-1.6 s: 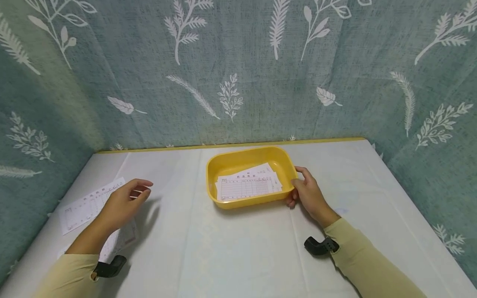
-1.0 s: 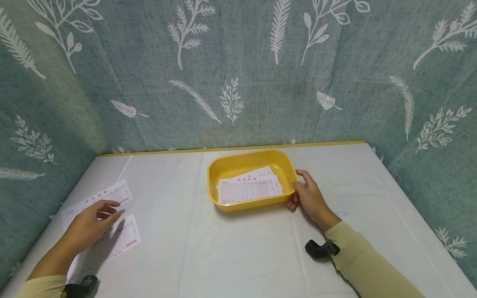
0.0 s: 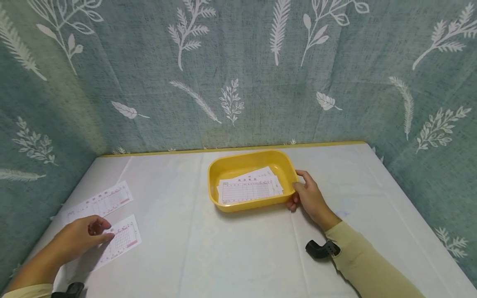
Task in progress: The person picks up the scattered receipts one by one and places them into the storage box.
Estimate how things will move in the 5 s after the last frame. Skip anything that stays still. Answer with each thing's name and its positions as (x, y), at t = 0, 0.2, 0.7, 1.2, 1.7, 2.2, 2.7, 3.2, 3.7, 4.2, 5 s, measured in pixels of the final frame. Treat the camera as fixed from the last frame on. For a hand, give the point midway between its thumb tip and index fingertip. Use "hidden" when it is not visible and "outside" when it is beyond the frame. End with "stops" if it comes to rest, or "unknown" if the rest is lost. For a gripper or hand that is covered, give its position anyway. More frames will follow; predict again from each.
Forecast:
white receipt with red print: (107, 247) (107, 247) (107, 248) (108, 246) (110, 247) (115, 244) (119, 236) (139, 223) (161, 213) (171, 214) (201, 205)
left hand: (108, 230) (108, 231) (109, 231) (106, 225) (112, 221) (118, 215) (123, 208) (139, 199) (161, 194) (174, 197) (203, 187)

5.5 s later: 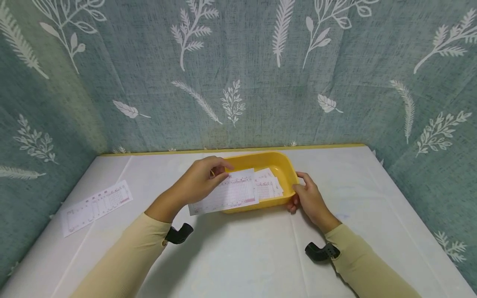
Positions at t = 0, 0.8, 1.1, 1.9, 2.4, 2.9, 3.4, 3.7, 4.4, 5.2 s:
white receipt with red print: (223, 192) (238, 184) (240, 182) (241, 183) (242, 185) (246, 190) stops
left hand: (225, 173) (240, 165) (243, 165) (244, 164) (240, 168) (234, 173) (219, 183) (206, 185) (154, 187) (123, 186)

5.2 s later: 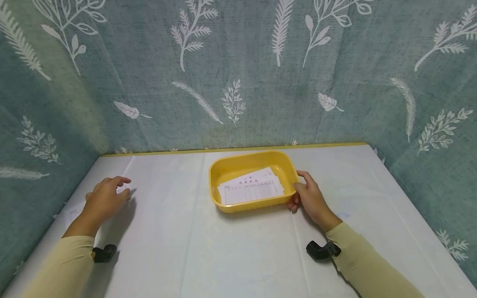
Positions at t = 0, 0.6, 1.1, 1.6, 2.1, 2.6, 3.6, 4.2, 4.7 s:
white receipt with red print: (78, 213) (78, 213) (110, 199) (108, 198) (108, 199) (107, 201) (108, 212) (110, 214) hidden
left hand: (125, 186) (104, 196) (103, 197) (103, 196) (103, 196) (101, 196) (103, 202) (103, 205) unknown

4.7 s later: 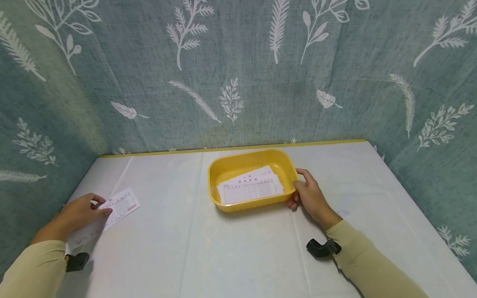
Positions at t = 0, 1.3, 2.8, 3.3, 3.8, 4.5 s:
white receipt with red print: hidden (116, 213) (181, 191) (207, 186) (233, 177) (249, 175)

